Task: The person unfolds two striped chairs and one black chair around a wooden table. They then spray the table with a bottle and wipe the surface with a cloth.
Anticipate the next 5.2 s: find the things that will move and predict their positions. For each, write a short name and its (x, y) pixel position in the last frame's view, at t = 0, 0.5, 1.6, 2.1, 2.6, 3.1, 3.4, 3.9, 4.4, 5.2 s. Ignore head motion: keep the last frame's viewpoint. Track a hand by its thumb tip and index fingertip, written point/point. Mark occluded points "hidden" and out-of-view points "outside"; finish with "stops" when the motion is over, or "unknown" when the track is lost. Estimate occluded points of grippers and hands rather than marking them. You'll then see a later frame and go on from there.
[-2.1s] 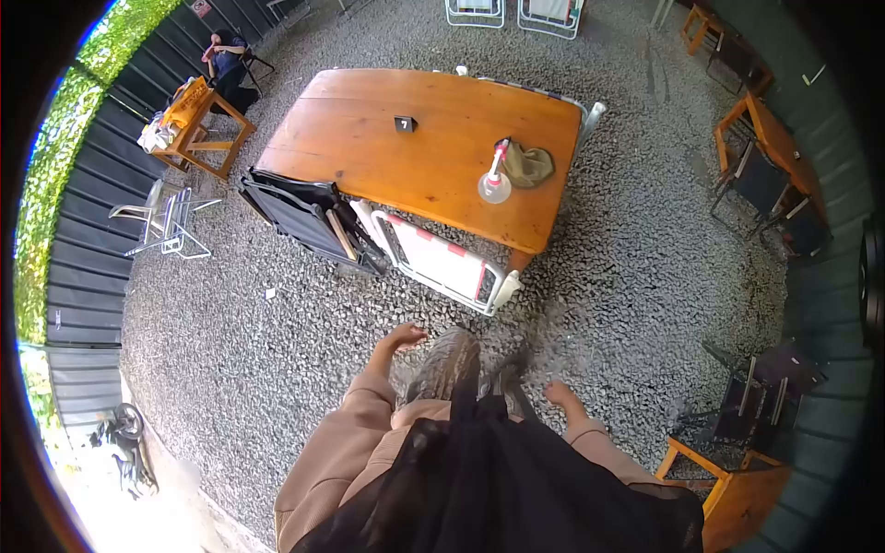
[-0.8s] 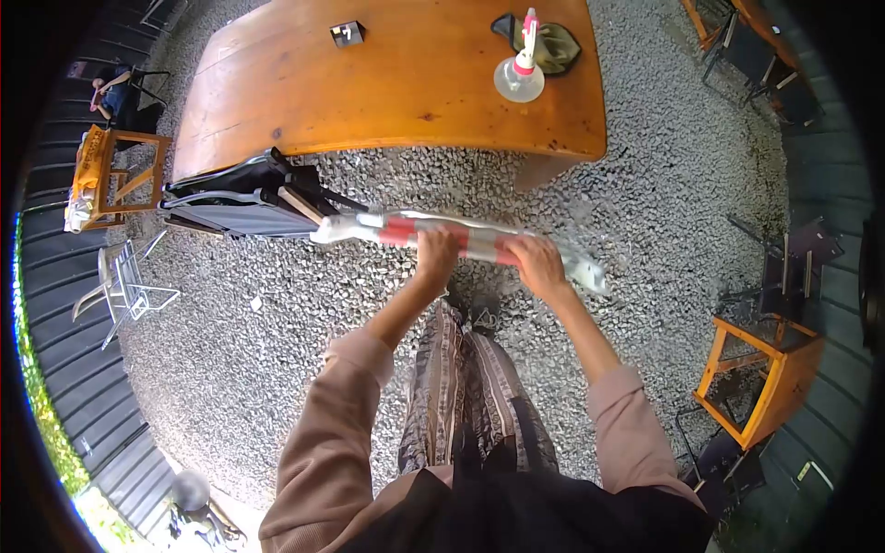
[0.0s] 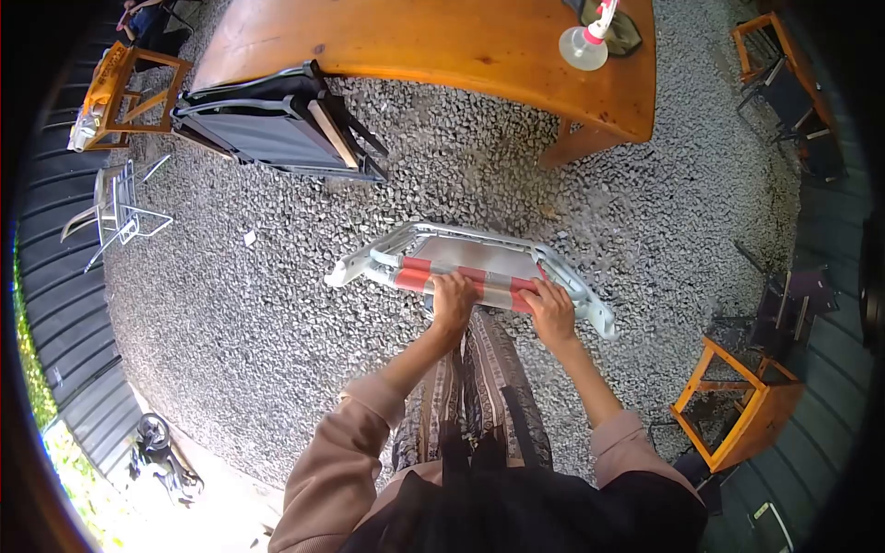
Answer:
red and white striped folding chair: (473, 271) (479, 273) (474, 266) (471, 264) (471, 281) (460, 343) (448, 380) (438, 390) (431, 386) (428, 387)
left hand: (461, 286)/(456, 284) (476, 284)/(472, 282) (453, 366)/(466, 339) (440, 422)/(455, 382) (432, 397)/(440, 374) (406, 363)/(406, 364) (395, 397)/(394, 394) (380, 405)/(384, 400) (363, 426)/(377, 411) (374, 419)/(376, 408)
right hand: (533, 301)/(523, 292) (514, 289)/(523, 269) (511, 210)/(521, 192) (515, 169)/(528, 151) (511, 335)/(524, 309) (509, 398)/(498, 383) (495, 421)/(487, 414) (472, 445)/(465, 433) (451, 451)/(445, 439) (449, 451)/(440, 440)

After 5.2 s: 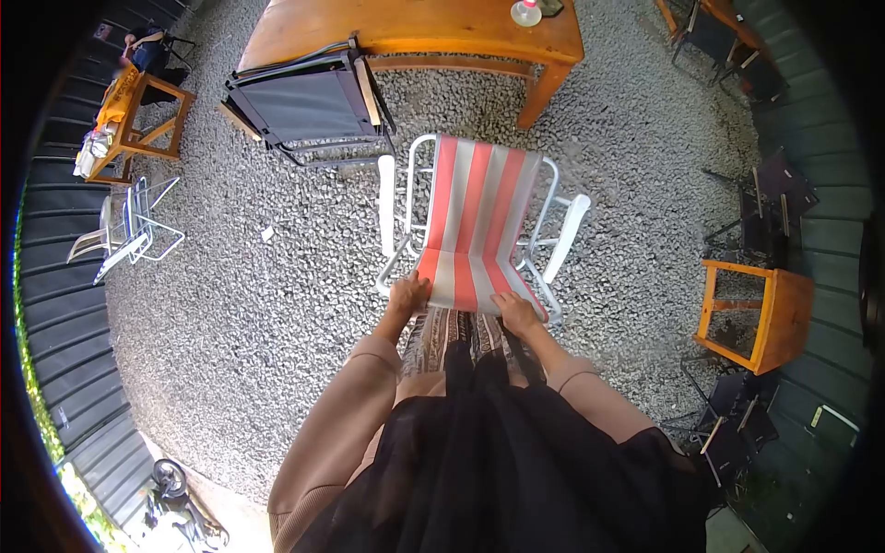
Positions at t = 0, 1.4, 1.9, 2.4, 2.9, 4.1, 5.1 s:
red and white striped folding chair: (473, 238) (472, 227) (473, 225) (463, 264) (463, 273) (475, 215) (482, 225)
left hand: (425, 296)/(425, 285) (427, 271)/(422, 261) (512, 244)/(494, 245) (532, 265)/(521, 256) (512, 323)/(501, 311) (455, 304)/(448, 264) (441, 320)/(444, 309)
right hand: (504, 308)/(494, 298) (515, 292)/(503, 276) (565, 204)/(576, 183) (539, 164)/(535, 143) (539, 156)/(530, 139) (530, 306)/(519, 276) (537, 328)/(529, 307)

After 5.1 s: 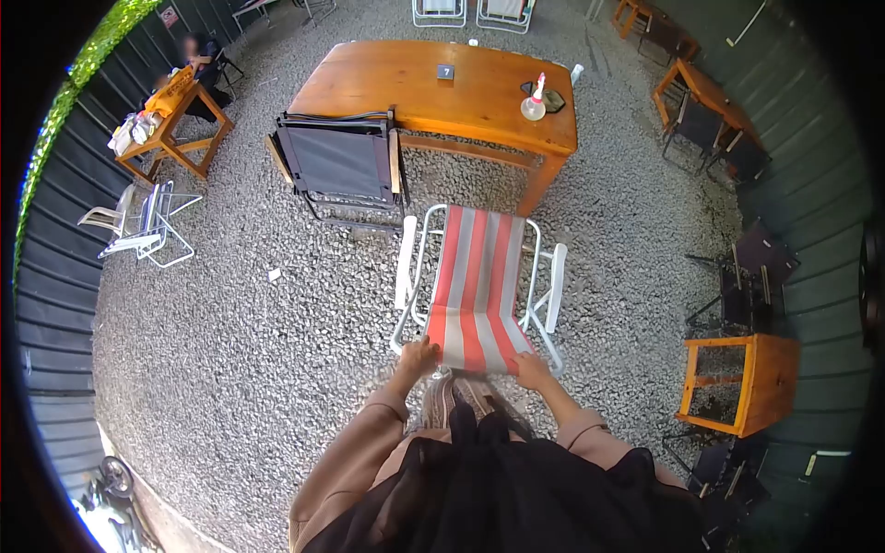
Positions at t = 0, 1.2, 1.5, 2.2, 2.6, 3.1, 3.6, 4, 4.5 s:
black folding chair with wooden armrests: (339, 163) (339, 163) (339, 163) (339, 163) (338, 156) (334, 167) (316, 197) (294, 215) (283, 249)
left hand: (433, 359)/(436, 350) (321, 443)/(323, 446) (287, 396)/(287, 392) (267, 294)/(264, 302) (316, 137)/(314, 126) (313, 149)/(313, 138) (286, 188)/(285, 189) (257, 213)/(256, 214) (258, 257)/(261, 249)
right hand: (519, 376)/(513, 357) (375, 346)/(392, 336) (370, 369)/(383, 348) (370, 274)/(380, 276) (358, 123)/(367, 108) (349, 151)/(355, 143) (313, 190)/(322, 188) (285, 209)/(292, 210) (276, 240)/(279, 236)

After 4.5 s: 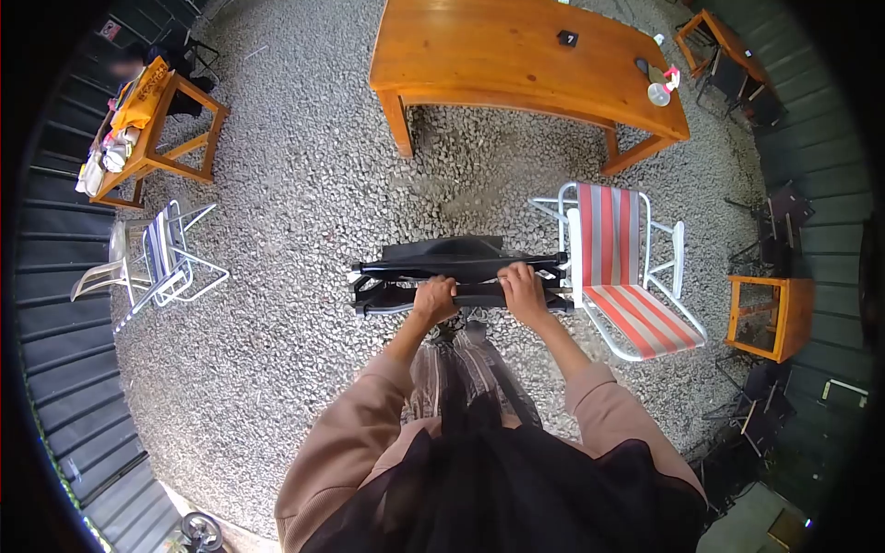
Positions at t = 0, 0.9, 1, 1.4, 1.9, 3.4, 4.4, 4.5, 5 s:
black folding chair with wooden armrests: (459, 276) (452, 286) (452, 283) (455, 273) (457, 267) (457, 272) (457, 259) stops
left hand: (457, 303)/(454, 292) (468, 398)/(466, 361) (470, 401)/(468, 362) (415, 342)/(383, 332) (392, 328)/(367, 346) (378, 340)/(357, 348) (371, 348)/(348, 351) (381, 357)/(365, 354) (429, 403)/(405, 361)
right hand: (502, 284)/(502, 277) (485, 205)/(474, 178) (485, 196)/(474, 171) (507, 280)/(520, 253) (543, 317)/(560, 329) (543, 345)/(552, 350) (555, 341)/(563, 338) (540, 355)/(556, 341) (514, 396)/(520, 364)

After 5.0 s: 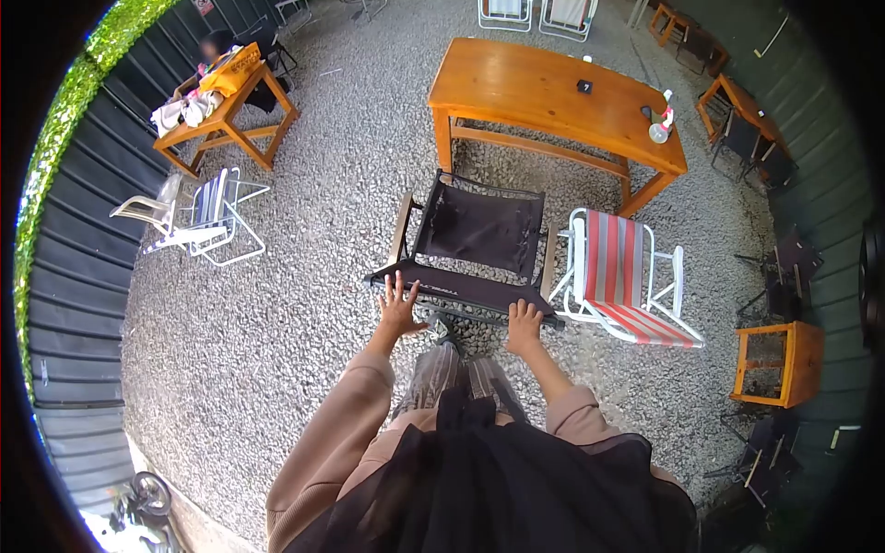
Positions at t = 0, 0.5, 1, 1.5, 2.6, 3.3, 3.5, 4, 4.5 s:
left hand: (429, 328)/(417, 280) (418, 315)/(416, 286) (300, 327)/(303, 332) (286, 303)/(285, 310) (343, 91)/(339, 98) (392, 33)/(388, 36) (417, 18)/(415, 21) (481, 3)/(478, 3) (519, 12)/(520, 14)
right hand: (509, 342)/(517, 305) (501, 332)/(515, 307) (415, 275)/(431, 285) (395, 269)/(409, 278) (401, 96)/(406, 104) (445, 30)/(444, 35) (461, 24)/(462, 29) (472, 51)/(471, 56) (488, 30)/(484, 34)

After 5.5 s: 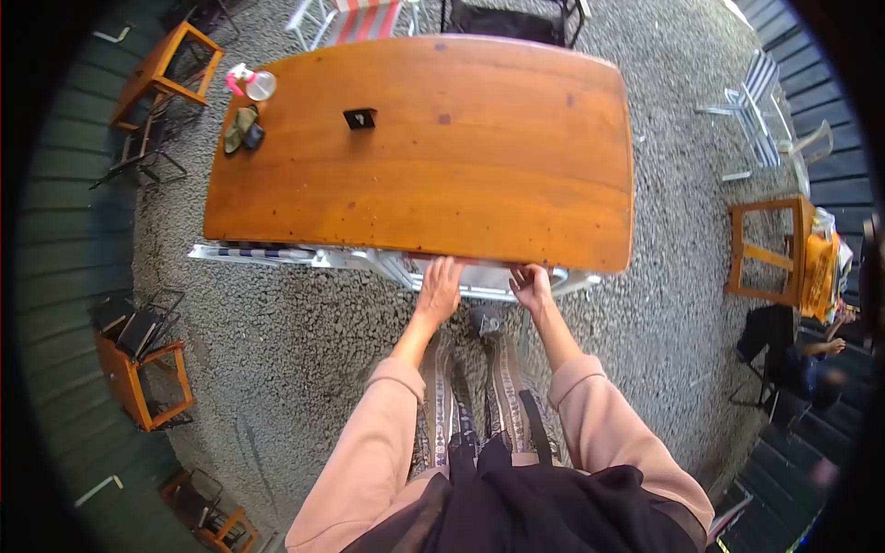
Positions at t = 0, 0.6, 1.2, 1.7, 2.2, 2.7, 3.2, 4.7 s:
red and white striped folding chair: (477, 276) (470, 319) (453, 343) (461, 369) (463, 376) (456, 382) (460, 370) (468, 352)
left hand: (456, 286)/(461, 264) (442, 336)/(441, 330) (424, 382)/(431, 375) (435, 412)/(445, 404) (442, 421)/(452, 410) (436, 426)/(448, 418) (437, 450)/(452, 435) (418, 480)/(389, 462)
right hand: (526, 265)/(524, 264) (514, 342)/(553, 355) (459, 370)/(459, 365) (471, 397)/(466, 389) (466, 409)/(470, 402) (462, 414)/(458, 407) (466, 343)/(456, 328) (522, 457)/(527, 459)

